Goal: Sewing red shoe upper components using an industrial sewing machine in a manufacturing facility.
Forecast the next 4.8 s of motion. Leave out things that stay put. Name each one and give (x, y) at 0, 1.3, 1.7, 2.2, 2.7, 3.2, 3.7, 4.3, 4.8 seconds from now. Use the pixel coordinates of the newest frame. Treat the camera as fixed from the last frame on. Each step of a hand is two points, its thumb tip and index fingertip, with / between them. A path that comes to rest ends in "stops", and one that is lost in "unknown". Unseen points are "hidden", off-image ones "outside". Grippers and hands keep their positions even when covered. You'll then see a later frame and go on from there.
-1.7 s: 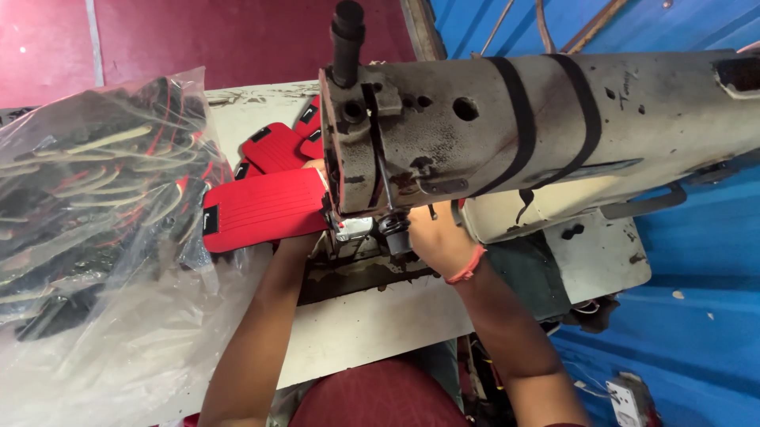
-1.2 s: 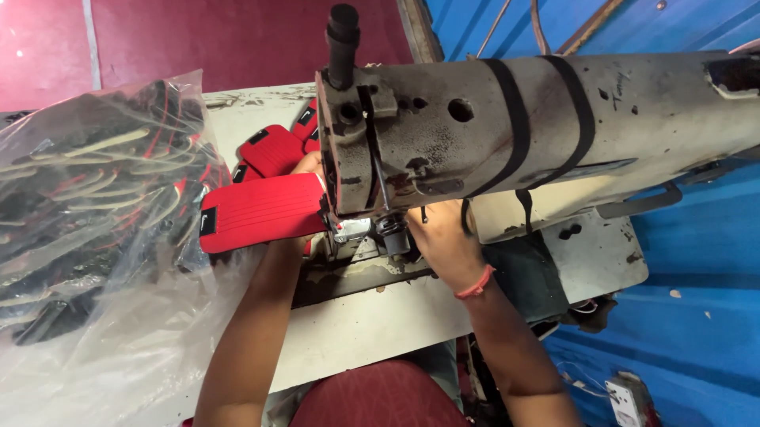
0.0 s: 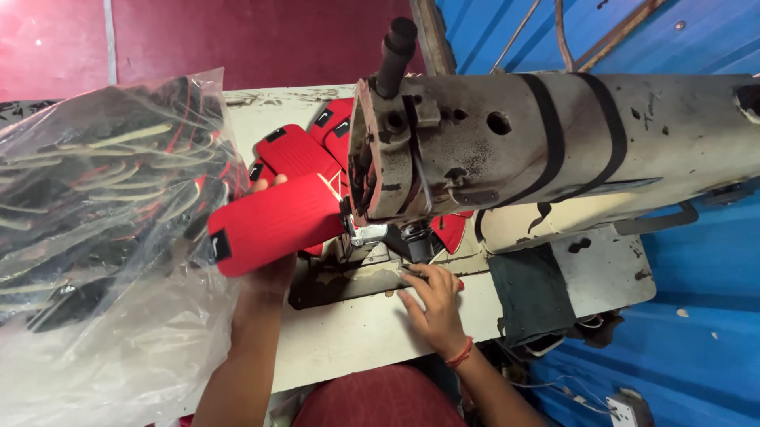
red ribbed shoe upper: (277, 223) (328, 306) (328, 292) (330, 289) (329, 287) (392, 264) (399, 265) (400, 257) (392, 245)
left hand: (243, 221)/(264, 191) (310, 267)/(315, 248) (308, 254)/(314, 233) (299, 245)/(313, 235) (300, 238)/(316, 231) (348, 273)/(345, 243) (355, 277)/(350, 249) (344, 269)/(344, 246) (335, 245)/(331, 220)
right hand: (401, 296)/(405, 276) (365, 315)/(363, 267) (364, 297)/(361, 253) (358, 323)/(359, 271) (354, 324)/(352, 278) (434, 271)/(446, 228) (444, 269)/(457, 229) (448, 252)/(455, 216) (441, 232)/(436, 216)

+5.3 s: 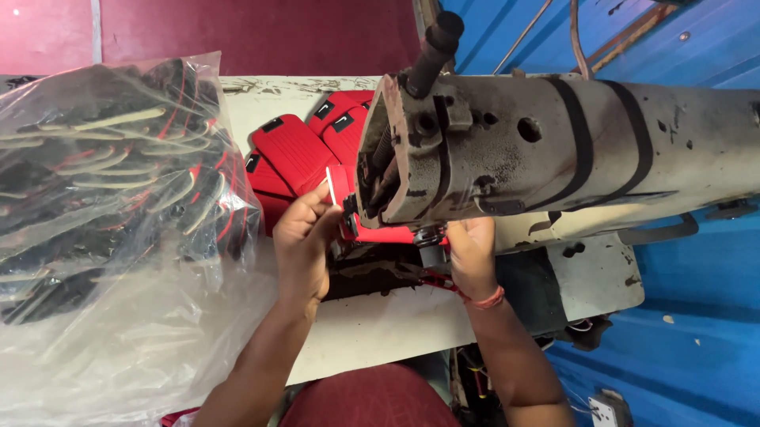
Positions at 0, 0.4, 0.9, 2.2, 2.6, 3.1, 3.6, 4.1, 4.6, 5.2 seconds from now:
red ribbed shoe upper: (382, 231) (377, 220) (373, 217) (323, 206) (314, 195) (300, 197) (306, 251) (299, 220) (290, 202) (292, 276)
left hand: (337, 210)/(331, 184) (336, 198)/(331, 171) (335, 189)/(336, 164) (300, 238)/(320, 227) (300, 214)/(311, 197) (304, 222)/(300, 192) (336, 267)/(320, 240) (326, 234)/(312, 210) (321, 209)/(311, 188) (216, 343)/(233, 285)
right hand: (448, 215)/(442, 198) (446, 198)/(444, 179) (445, 195)/(444, 181) (362, 314)/(359, 298) (360, 314)/(357, 302) (361, 313)/(358, 302) (361, 312)/(358, 301) (361, 313)/(358, 303) (360, 310)/(358, 302) (381, 321)/(374, 302)

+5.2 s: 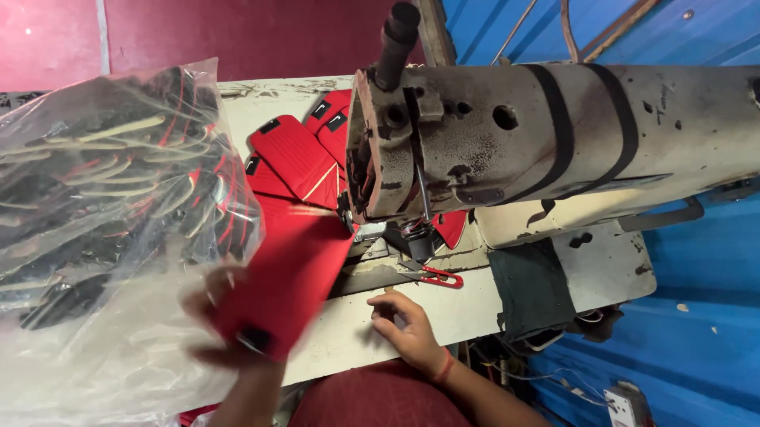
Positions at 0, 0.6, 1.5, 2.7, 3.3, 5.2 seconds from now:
red ribbed shoe upper: (285, 282) (406, 266) (405, 247) (377, 225) (311, 196) (297, 259)
left hand: (210, 351)/(226, 293) (358, 278)/(352, 258) (343, 245)/(339, 236) (330, 196)/(328, 179) (321, 233)/(320, 222) (327, 270)/(318, 247)
right hand: (378, 323)/(370, 305) (454, 279)/(468, 242) (451, 250)/(468, 213) (440, 209)/(442, 194) (371, 292)/(370, 268) unknown

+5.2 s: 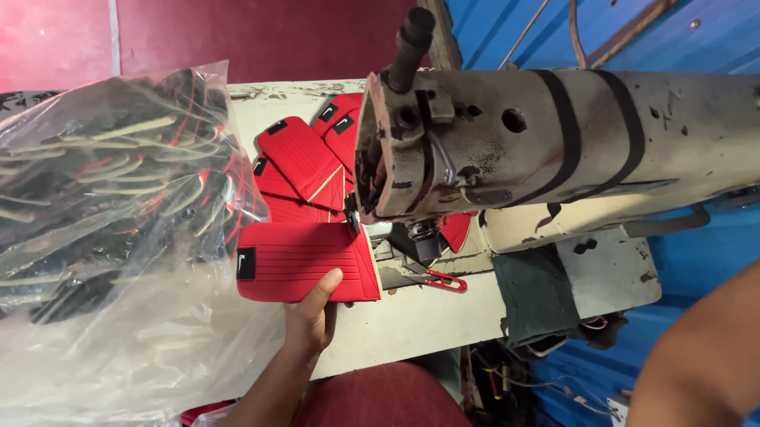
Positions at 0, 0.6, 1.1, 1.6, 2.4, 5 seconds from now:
red ribbed shoe upper: (306, 262) (310, 260) (310, 263) (315, 254) (304, 223) hidden
left hand: (336, 274)/(328, 251) (337, 271)/(328, 251) (333, 270)/(324, 249) (340, 261)/(323, 238) (330, 225)/(322, 212) unknown

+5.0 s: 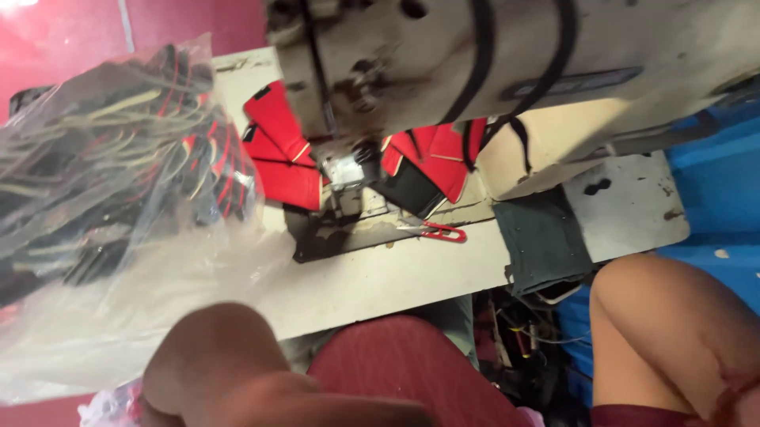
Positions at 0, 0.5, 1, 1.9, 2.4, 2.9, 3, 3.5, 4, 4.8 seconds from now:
clear plastic bag of shoe uppers: (128, 208) (128, 208) (128, 208) (48, 260) (76, 260) (107, 231) (113, 229) (120, 218) (122, 218) (103, 242)

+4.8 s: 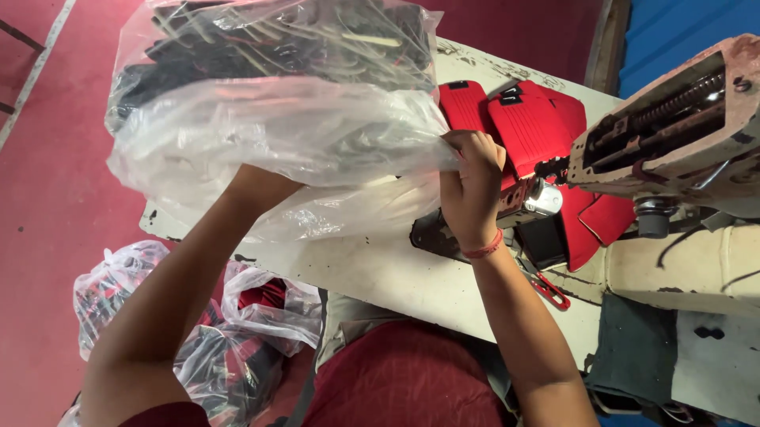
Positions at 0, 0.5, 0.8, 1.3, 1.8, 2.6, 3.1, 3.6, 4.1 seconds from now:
clear plastic bag of shoe uppers: (279, 119) (286, 112) (289, 109) (293, 132) stops
stack of red shoe uppers: hidden hidden (326, 170) (426, 260) (514, 280) (516, 271) (531, 290) (509, 284) (505, 283)
left hand: (323, 172)/(319, 133) (328, 163)/(328, 137) (319, 179)/(318, 143) (364, 295)/(341, 231) (435, 299)/(447, 260) (457, 284)/(461, 255) (483, 301)/(467, 257) (457, 278)/(445, 247) (459, 284)/(444, 256)
right hand: (448, 160)/(445, 143) (449, 150)/(449, 145) (457, 151)/(457, 142) (538, 293)/(529, 231) (536, 334)/(573, 326) (622, 340)/(632, 304) (540, 339)/(520, 320) (502, 349)/(509, 361) (485, 322)/(501, 250)

